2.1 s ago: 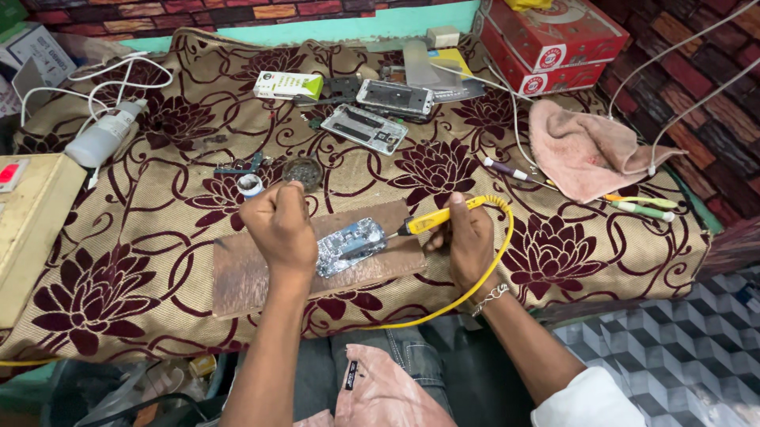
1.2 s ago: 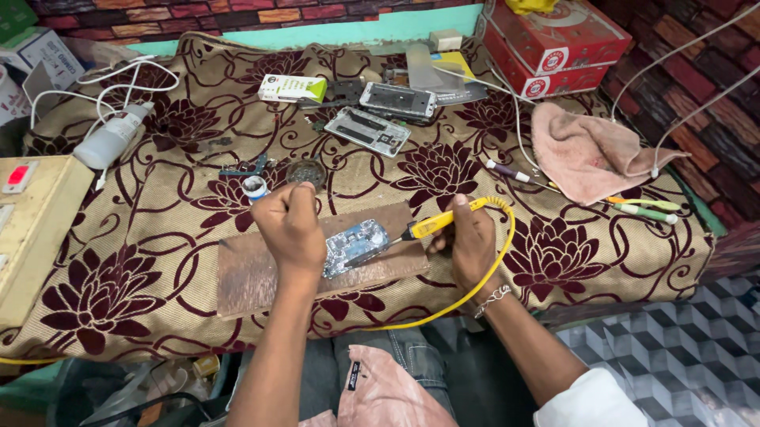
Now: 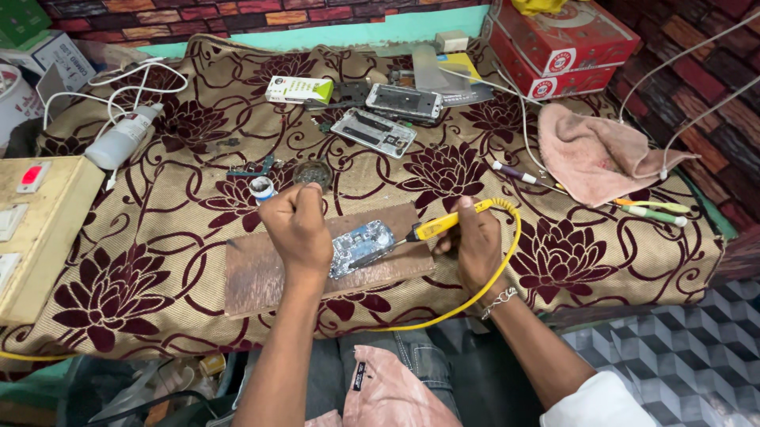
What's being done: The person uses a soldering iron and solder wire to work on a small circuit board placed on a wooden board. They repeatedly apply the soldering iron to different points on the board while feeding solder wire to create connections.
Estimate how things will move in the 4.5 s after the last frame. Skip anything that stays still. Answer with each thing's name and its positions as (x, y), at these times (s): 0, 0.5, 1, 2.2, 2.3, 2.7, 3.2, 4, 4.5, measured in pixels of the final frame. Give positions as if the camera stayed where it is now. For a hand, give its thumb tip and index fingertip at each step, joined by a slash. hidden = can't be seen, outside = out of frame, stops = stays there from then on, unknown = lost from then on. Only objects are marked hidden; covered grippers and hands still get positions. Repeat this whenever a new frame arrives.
right hand: (468, 200)/(446, 223) (467, 199)/(445, 223) (468, 198)/(445, 222) (477, 199)/(452, 216) (475, 201)/(452, 217) (477, 200)/(453, 216) (482, 199)/(457, 217) stops

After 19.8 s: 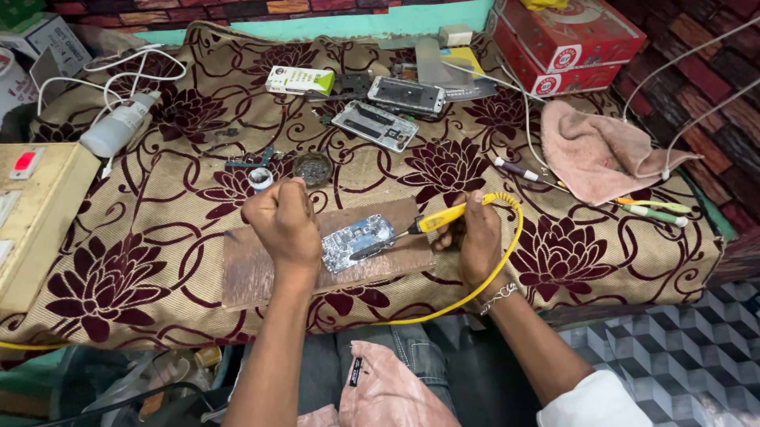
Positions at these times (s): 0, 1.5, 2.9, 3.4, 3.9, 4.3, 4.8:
left hand: (293, 185)/(297, 224) (340, 187)/(335, 221) (267, 261)/(252, 255) (278, 277)/(260, 280) (281, 273)/(265, 269) stops
right hand: (481, 190)/(451, 211) (475, 189)/(448, 211) (469, 190)/(443, 217) (447, 202)/(445, 211) (451, 197)/(448, 206) (441, 200)/(444, 205) (463, 196)/(461, 194)

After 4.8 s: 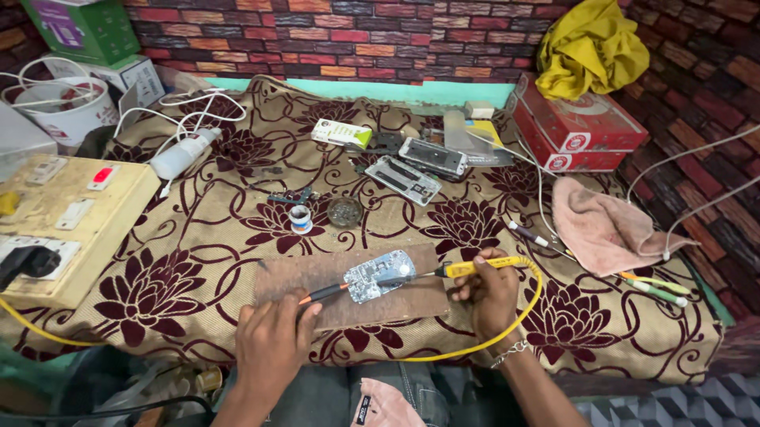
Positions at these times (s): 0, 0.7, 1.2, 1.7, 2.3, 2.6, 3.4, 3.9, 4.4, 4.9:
yellow soldering iron: (461, 269) (457, 270) (454, 268) (457, 268) (462, 270) (462, 270) (461, 265) (450, 268) (449, 266) (443, 268)
small blue circuit board: (380, 275) (380, 275) (380, 275) (381, 275) (379, 269) (380, 268) (380, 271) (383, 274) (395, 275) (399, 274)
right hand: (480, 257)/(478, 255) (475, 255)/(472, 256) (474, 254)/(468, 261) (476, 255)/(471, 261) (480, 258)/(478, 255) (480, 257)/(477, 253) (479, 252)/(472, 262) (469, 253)/(457, 273) (470, 253)/(462, 266) (466, 256)/(458, 261)

